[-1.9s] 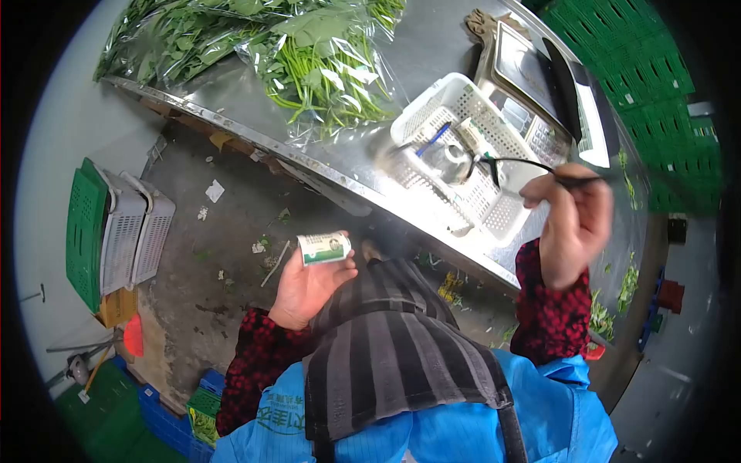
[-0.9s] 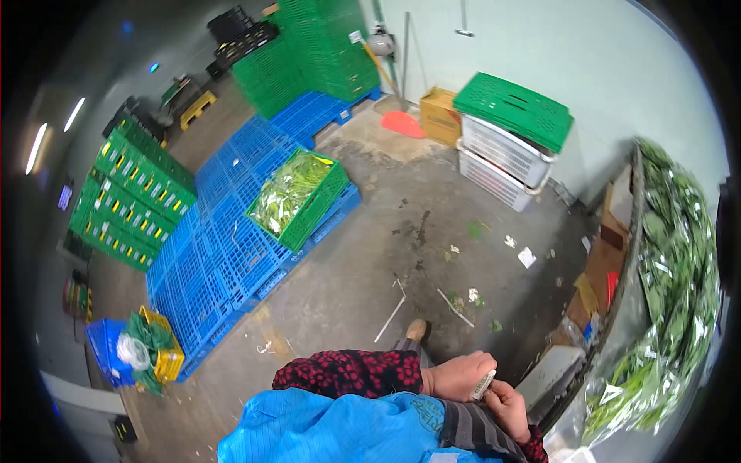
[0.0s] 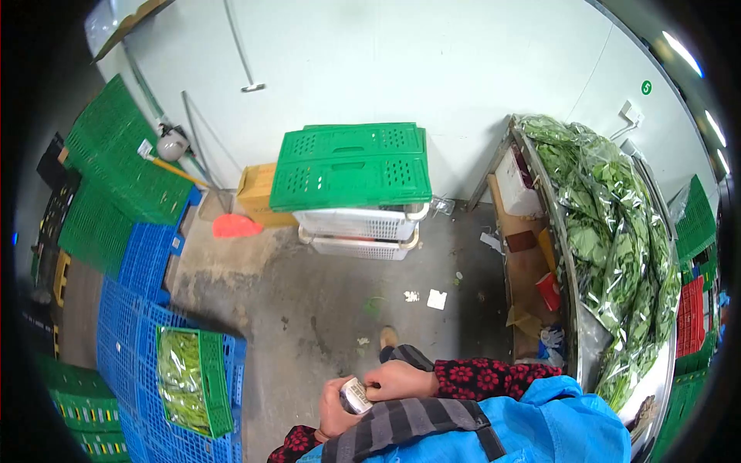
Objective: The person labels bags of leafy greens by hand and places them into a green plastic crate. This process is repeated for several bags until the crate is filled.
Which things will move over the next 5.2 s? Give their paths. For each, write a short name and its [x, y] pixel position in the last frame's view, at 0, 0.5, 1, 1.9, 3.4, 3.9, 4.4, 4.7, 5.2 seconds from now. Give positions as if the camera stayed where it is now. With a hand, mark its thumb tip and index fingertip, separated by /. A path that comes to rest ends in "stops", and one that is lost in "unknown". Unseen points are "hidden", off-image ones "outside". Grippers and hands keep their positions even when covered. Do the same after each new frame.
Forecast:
roll of sticker labels: [355, 396] [342, 237] [328, 166] [333, 153] [306, 110] [305, 101] [310, 102] [312, 101] [328, 90]
green folding plastic crate: [351, 168] [351, 168] [351, 168] [341, 157] [376, 97] [365, 109] [361, 93] [376, 87] [374, 71]
left hand: [377, 408]/[351, 381] [350, 246]/[340, 219] [332, 169]/[330, 158] [326, 153]/[334, 150] [321, 112]/[322, 102] [317, 99]/[315, 93] [319, 101]/[319, 94] [319, 97]/[320, 91] [329, 92]/[329, 78]
right hand: [370, 394]/[375, 390] [350, 231]/[353, 238] [335, 165]/[341, 170] [340, 139]/[348, 137] [371, 129]/[377, 119] [366, 164]/[364, 149] [381, 76]/[375, 77] [386, 52]/[377, 55] outside

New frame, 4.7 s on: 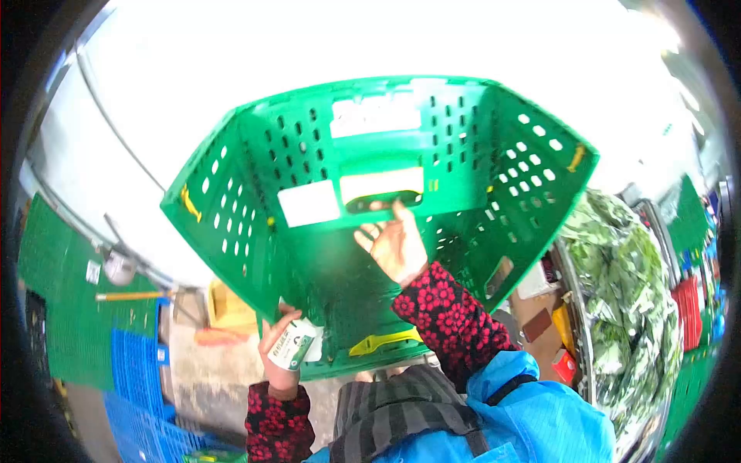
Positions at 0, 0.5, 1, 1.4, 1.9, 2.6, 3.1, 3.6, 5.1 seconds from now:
roll of sticker labels: [293, 345] [310, 309] [299, 296] [296, 340] [429, 377] [540, 419] hidden hidden [603, 311]
green folding plastic crate: [376, 237] [371, 220] [371, 237] [371, 238] [397, 243] stops
bag of leafy greens: hidden hidden hidden hidden [624, 279] [624, 279] hidden hidden [655, 286]
left hand: [300, 331]/[297, 315] [312, 308]/[305, 283] [300, 295]/[292, 270] [305, 326]/[296, 304] [442, 395]/[448, 386] [531, 426]/[528, 424] unknown
right hand: [400, 202]/[383, 209] [473, 64]/[428, 64] [435, 65]/[391, 88] [346, 272]/[339, 257] [434, 392]/[437, 383] [564, 400]/[562, 398] unknown

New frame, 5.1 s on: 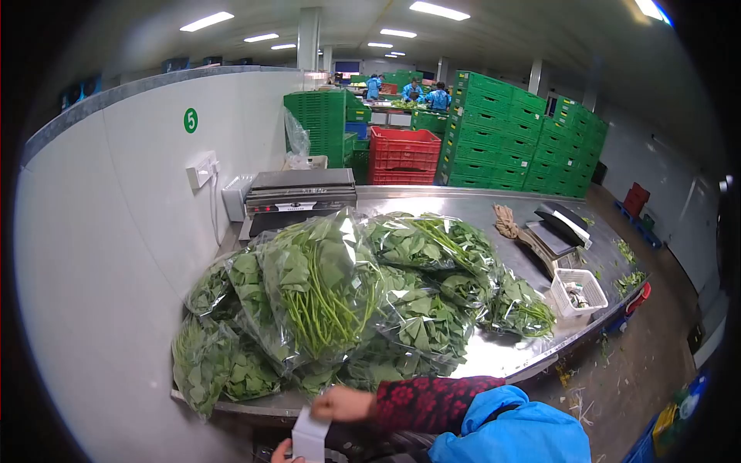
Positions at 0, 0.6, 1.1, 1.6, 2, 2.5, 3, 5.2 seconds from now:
roll of sticker labels: [308, 443] outside [339, 440] outside outside outside outside outside
bag of leafy greens: [321, 289] [321, 289] [321, 289] [331, 298] [265, 347] hidden outside hidden
bag of leafy greens: [255, 295] [255, 295] [255, 295] [255, 295] hidden hidden hidden [259, 265]
left hand: [298, 460]/[292, 445] [333, 456]/[331, 440] [333, 443]/[320, 425] outside outside outside outside outside
right hand: [316, 413]/[318, 413] [324, 412]/[332, 427] [302, 273]/[305, 260] [342, 252]/[348, 247] [314, 292]/[299, 268] unknown

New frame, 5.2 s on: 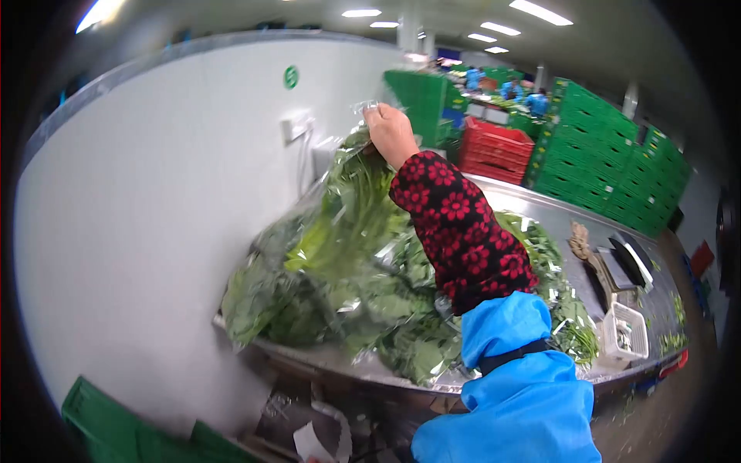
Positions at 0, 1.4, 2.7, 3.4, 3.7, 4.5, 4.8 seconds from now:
roll of sticker labels: [311, 446] outside outside outside outside [312, 454] [273, 455]
bag of leafy greens: [342, 214] [327, 291] outside outside stops
bag of leafy greens: [269, 303] [269, 303] [269, 303] [269, 303] [255, 288] [298, 281] [289, 290]
left hand: outside outside/[315, 462] outside outside outside outside/[312, 458] [266, 452]/[284, 452]
right hand: [371, 111]/[375, 121] [336, 260]/[348, 236] outside [274, 319]/[288, 321] [264, 287]/[274, 284] [320, 247]/[321, 232] [286, 456]/[262, 442]

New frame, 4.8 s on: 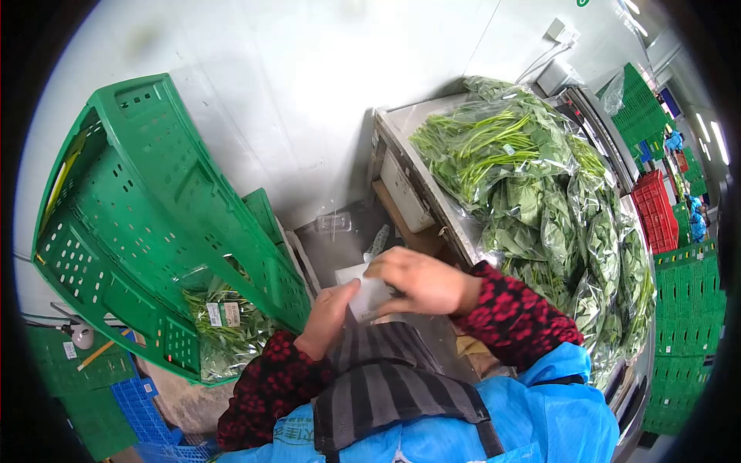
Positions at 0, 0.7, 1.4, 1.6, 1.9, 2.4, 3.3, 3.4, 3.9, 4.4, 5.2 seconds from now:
roll of sticker labels: [364, 293] [357, 274] [357, 328] [358, 345] [311, 367] [265, 386] [282, 383] [287, 376] [325, 347] [359, 294] [360, 278]
bag of leafy greens: [486, 148] [486, 148] [486, 148] [482, 139] [524, 109] [182, 337] [209, 319] stops
bag of leafy greens: hidden hidden hidden hidden hidden hidden [509, 193] [509, 193] [575, 171] [510, 172] [511, 174]
left hand: [352, 282]/[369, 294] [344, 269]/[355, 270] [346, 326]/[365, 333] [360, 351]/[375, 356] [311, 368]/[327, 367] [258, 392]/[261, 380] [297, 389]/[309, 380] [307, 385]/[319, 377] [338, 356]/[346, 354] [354, 299]/[360, 295] [354, 280]/[364, 289]
right hand: [388, 306]/[377, 273] [402, 281]/[400, 273] [529, 158]/[521, 174] [513, 147]/[517, 140] [595, 154]/[590, 133] [143, 321]/[135, 305] [232, 352]/[209, 338] [325, 290]/[309, 267] [610, 162]/[609, 162] [558, 142]/[550, 137] [383, 305]/[378, 296]

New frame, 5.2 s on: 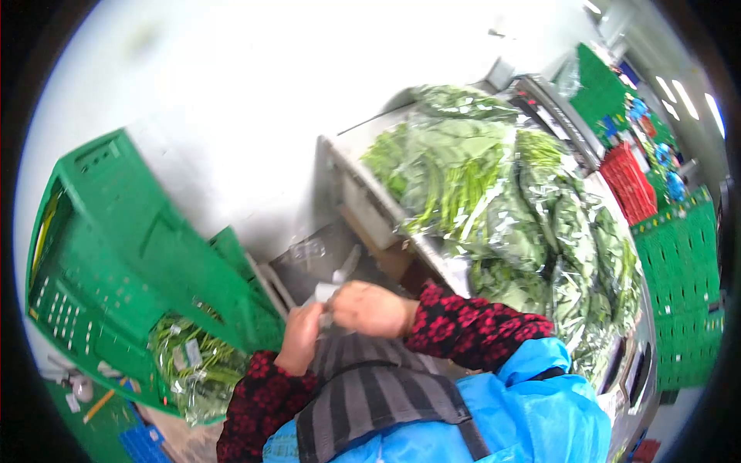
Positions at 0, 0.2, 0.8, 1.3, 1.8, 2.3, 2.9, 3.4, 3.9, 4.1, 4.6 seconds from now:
roll of sticker labels: [323, 304] [332, 310] [330, 360] [313, 400] [290, 421] [306, 408] [324, 395] [338, 341] [338, 303] [341, 309] [335, 345]
bag of leafy greens: [457, 179] [457, 179] [459, 179] [423, 173] [146, 379] [197, 357] stops
bag of leafy greens: [388, 160] [388, 160] [388, 160] [388, 160] [388, 160] [388, 160] [408, 154] [427, 170] [437, 189] stops
left hand: [319, 306]/[331, 314] [317, 297]/[330, 299] [322, 360]/[336, 361] [303, 395]/[323, 394] [292, 443]/[307, 434] [285, 444]/[295, 431] [321, 412]/[328, 407] [331, 342]/[334, 333] [344, 306]/[352, 308] [326, 303]/[339, 302] [335, 356]/[335, 347]
right hand: [348, 327]/[342, 319] [369, 313]/[367, 308] [502, 168]/[504, 149] [479, 147]/[473, 145] [153, 369]/[153, 352] [225, 385]/[222, 393] [420, 189]/[418, 160] [494, 149]/[465, 142] [375, 320]/[364, 306] [390, 317]/[382, 311] [472, 160]/[494, 157]

